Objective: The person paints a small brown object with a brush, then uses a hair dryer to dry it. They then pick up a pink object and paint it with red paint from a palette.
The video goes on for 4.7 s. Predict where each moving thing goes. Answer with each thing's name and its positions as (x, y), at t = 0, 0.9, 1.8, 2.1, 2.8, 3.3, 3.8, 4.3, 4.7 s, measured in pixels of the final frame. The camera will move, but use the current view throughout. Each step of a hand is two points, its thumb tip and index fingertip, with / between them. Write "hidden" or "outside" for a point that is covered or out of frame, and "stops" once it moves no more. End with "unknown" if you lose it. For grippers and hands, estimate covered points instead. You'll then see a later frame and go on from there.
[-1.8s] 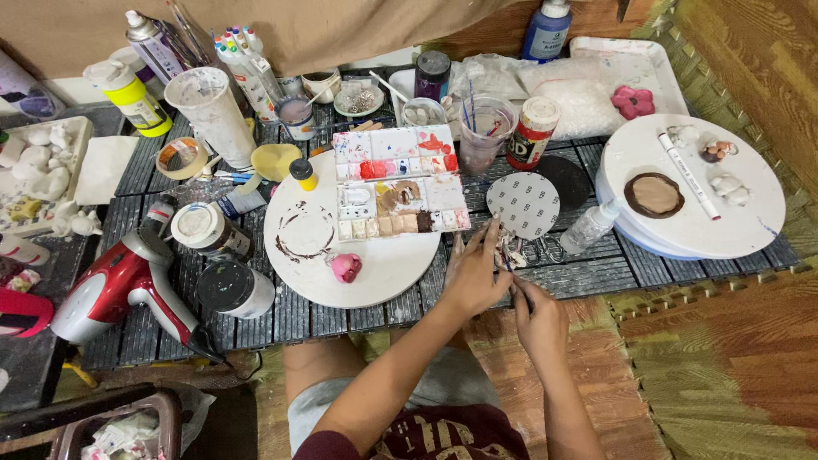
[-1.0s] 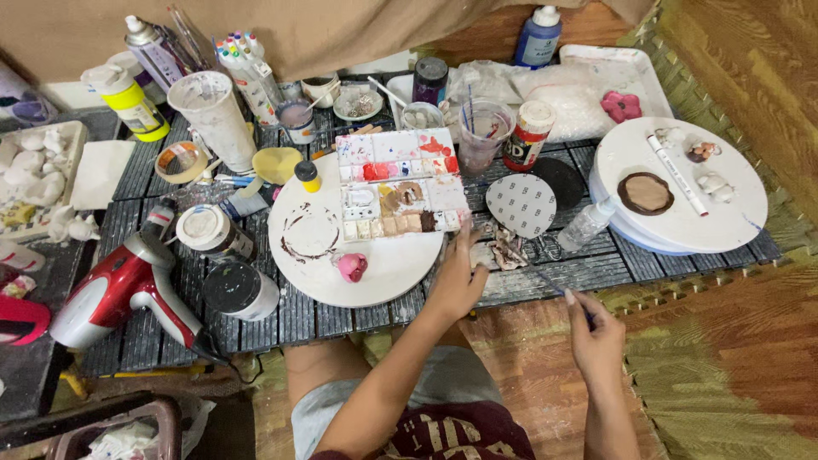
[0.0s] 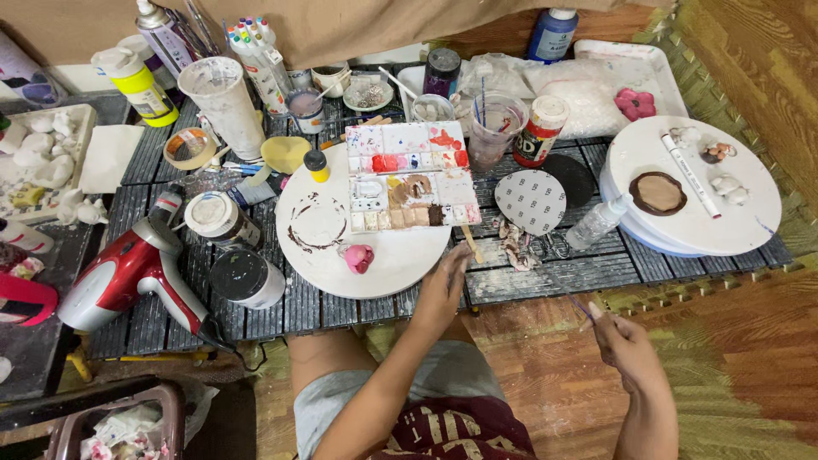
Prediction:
thin purple paintbrush with red end: (584, 309) (525, 239) (440, 137) (427, 141) (426, 149) (427, 150) (435, 138) (421, 154) (422, 154)
left hand: (463, 269)/(464, 246) (345, 289)/(329, 266) (343, 282)/(324, 242) stops
right hand: (598, 317)/(585, 327) (539, 241)/(538, 251) (434, 134)/(436, 132) (424, 140)/(422, 132) (416, 150)/(411, 145) (417, 149)/(413, 145) (428, 137)/(425, 136) (421, 155)/(415, 148) (421, 158)/(414, 149)

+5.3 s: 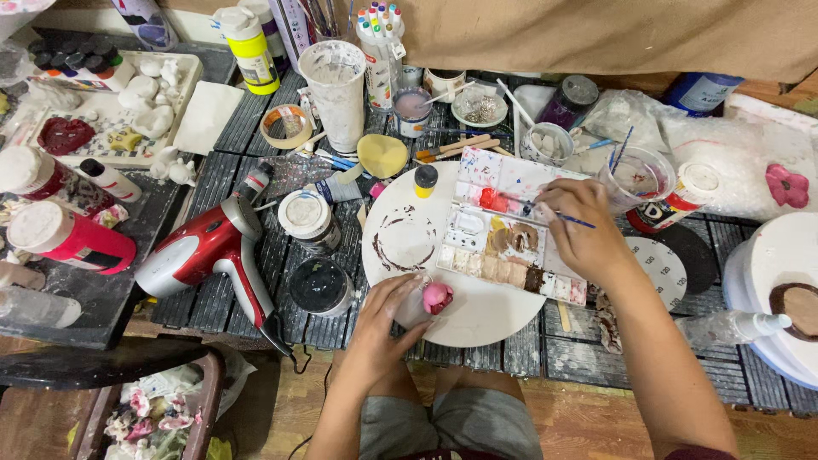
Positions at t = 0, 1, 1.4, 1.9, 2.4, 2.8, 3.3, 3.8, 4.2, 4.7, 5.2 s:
thin purple paintbrush with red end: (556, 213) (557, 209) (563, 213) (558, 219) (576, 214) (578, 224) (719, 176) (642, 191) (659, 155) (656, 143) (677, 129)
blue flat paintbrush: (621, 151) (621, 151) (621, 151) (621, 151) (621, 151) (621, 151) (621, 151) (621, 151) (621, 151) (614, 157) (652, 119)
left hand: (426, 329)/(418, 279) (436, 296)/(431, 264) (438, 305)/(433, 266) (434, 303)/(433, 264) (434, 303)/(434, 268) (435, 299)/(435, 269) (428, 301)/(430, 271) (489, 290)/(493, 247) (610, 156)/(599, 126) (630, 130)/(634, 122) (689, 69)/(698, 55)
right hand: (549, 215)/(544, 208) (535, 207)/(533, 203) (554, 210)/(552, 206) (545, 220)/(543, 213) (559, 220)/(552, 214) (573, 231)/(570, 227) (730, 190)/(747, 196) (640, 208)/(643, 185) (719, 135)/(729, 130) (727, 107)/(732, 108) (751, 90)/(758, 93)

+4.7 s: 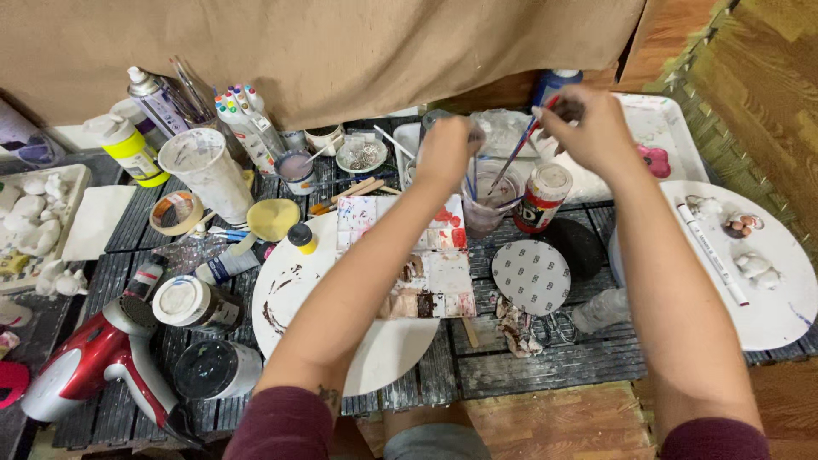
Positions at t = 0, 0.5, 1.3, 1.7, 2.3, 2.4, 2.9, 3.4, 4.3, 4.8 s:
thin purple paintbrush with red end: (515, 151) (525, 136) (493, 165) stops
blue flat paintbrush: (474, 172) (478, 139) (603, 254) (592, 360) (460, 315) (436, 304) (443, 233) (477, 226) (309, 331) (359, 415)
white paper tissue: (100, 221) (100, 221) (100, 221) (100, 221) (100, 221) (100, 221) (89, 204) (82, 198) (285, 286) (322, 342)
left hand: (478, 147)/(480, 139) (489, 92)/(492, 80) (459, 284)/(454, 253) (392, 414)/(390, 377) (220, 367)/(174, 348) (217, 362)/(170, 345) (91, 233)/(92, 225) (60, 197)/(67, 201) (238, 351)/(252, 318) (271, 382)/(289, 359)
right hand: (537, 116)/(543, 115) (546, 100)/(555, 101) (587, 221)/(583, 229) (599, 363)/(595, 362) (467, 331)/(475, 341) (444, 319)/(451, 330) (454, 256)/(455, 262) (467, 263)/(472, 271) (320, 336)/(325, 338) (352, 421)/(356, 418)

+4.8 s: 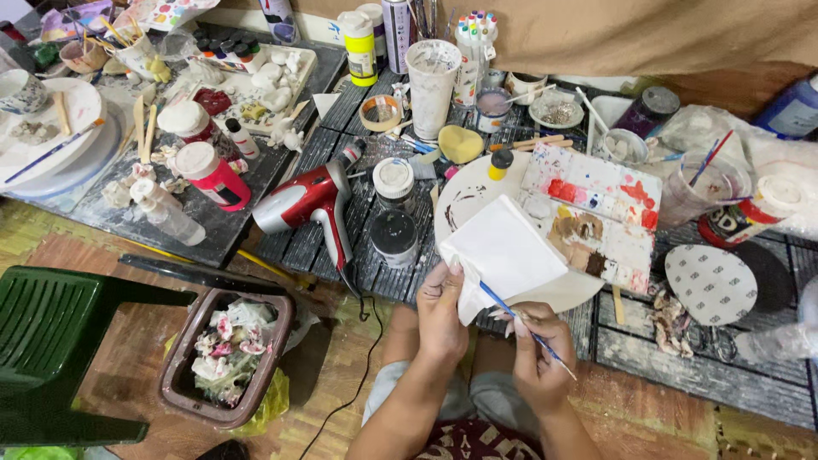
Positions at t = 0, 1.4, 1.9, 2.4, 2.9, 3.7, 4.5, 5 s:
blue flat paintbrush: (521, 323) (548, 340) (546, 352) (616, 350) (577, 333) (544, 314) (594, 370) (760, 373)
white paper tissue: (501, 253) (510, 261) (507, 259) (458, 234) (519, 257) (490, 275) (391, 239) (665, 360)
left hand: (455, 266)/(470, 255) (486, 281)/(499, 284) (485, 286)/(497, 282) (442, 270)/(442, 248) (459, 294)/(495, 264) (467, 292)/(484, 273) (374, 250)/(383, 242) (629, 355)/(628, 362)
right hand: (519, 324)/(526, 323) (549, 335)/(547, 347) (544, 350)/(555, 357) (648, 365)/(635, 383) (581, 336)/(593, 338) (556, 329)/(560, 333) (601, 375)/(603, 378) (706, 382)/(710, 374)

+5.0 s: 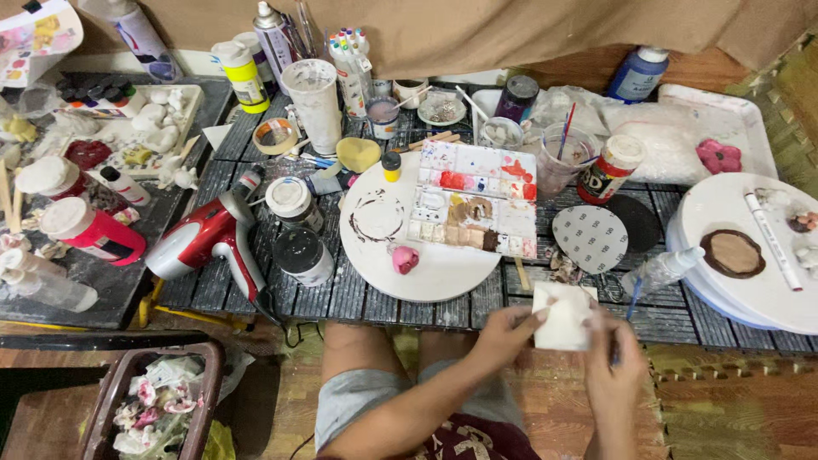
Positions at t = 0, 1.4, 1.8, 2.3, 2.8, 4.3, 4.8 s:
blue flat paintbrush: (631, 307) (558, 282) (423, 275) (426, 308) (502, 304) (536, 271) (544, 359)
white paper tissue: (564, 316) (547, 268) stops
jar of white paint with blue label: (305, 258) (308, 261) (344, 315) (374, 365) (402, 351) (372, 300) (381, 306)
black jar lid: (298, 249) (305, 251) (374, 306) (403, 368) (482, 327) (465, 277) (465, 277)
left hand: (539, 320)/(543, 326) (332, 270)/(281, 249) (376, 329)/(326, 296) (387, 403)/(411, 334) (381, 389)/(424, 323) (400, 319)/(347, 276) (401, 316)/(355, 279)
right hand: (594, 326)/(598, 318) (507, 288)/(515, 322) (355, 336)/(391, 314) (377, 395)/(418, 361) (481, 327)/(501, 317) (553, 337)/(525, 298) (566, 383)/(556, 366)

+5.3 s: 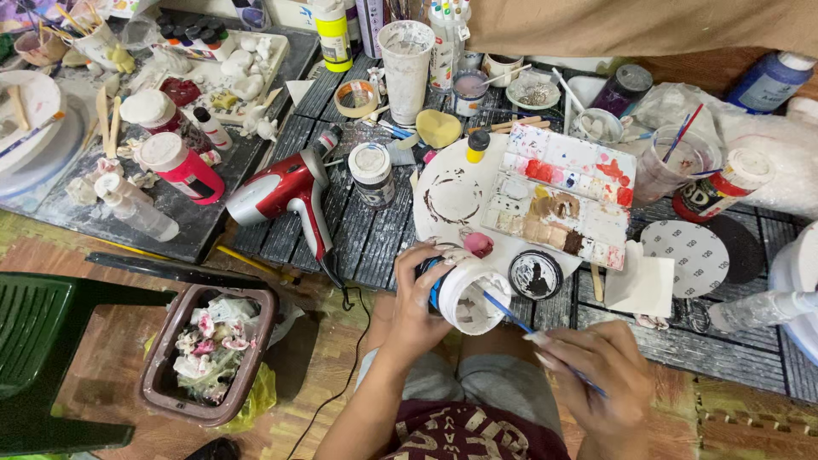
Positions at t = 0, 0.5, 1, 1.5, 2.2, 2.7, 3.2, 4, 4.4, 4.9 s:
blue flat paintbrush: (530, 332) (507, 324) (549, 308) (656, 255) (599, 179) (585, 166) (591, 168) (606, 162) (596, 157) (597, 158)
jar of white paint with blue label: (468, 294) (467, 295) (458, 287) (421, 269) (389, 247) (393, 244) stops
left hand: (476, 306)/(450, 262) (470, 304)/(449, 263) (464, 297)/(439, 256) (443, 285)/(396, 239) (417, 253)/(368, 225) (422, 256)/(372, 223) (419, 253)/(373, 221) stops
right hand: (540, 350)/(550, 338) (510, 334)/(519, 325) (587, 306)/(579, 315) (715, 270)/(696, 275) (609, 184)/(610, 180) (598, 171)/(595, 167) (604, 165)/(601, 167) (613, 153)/(606, 158) stops

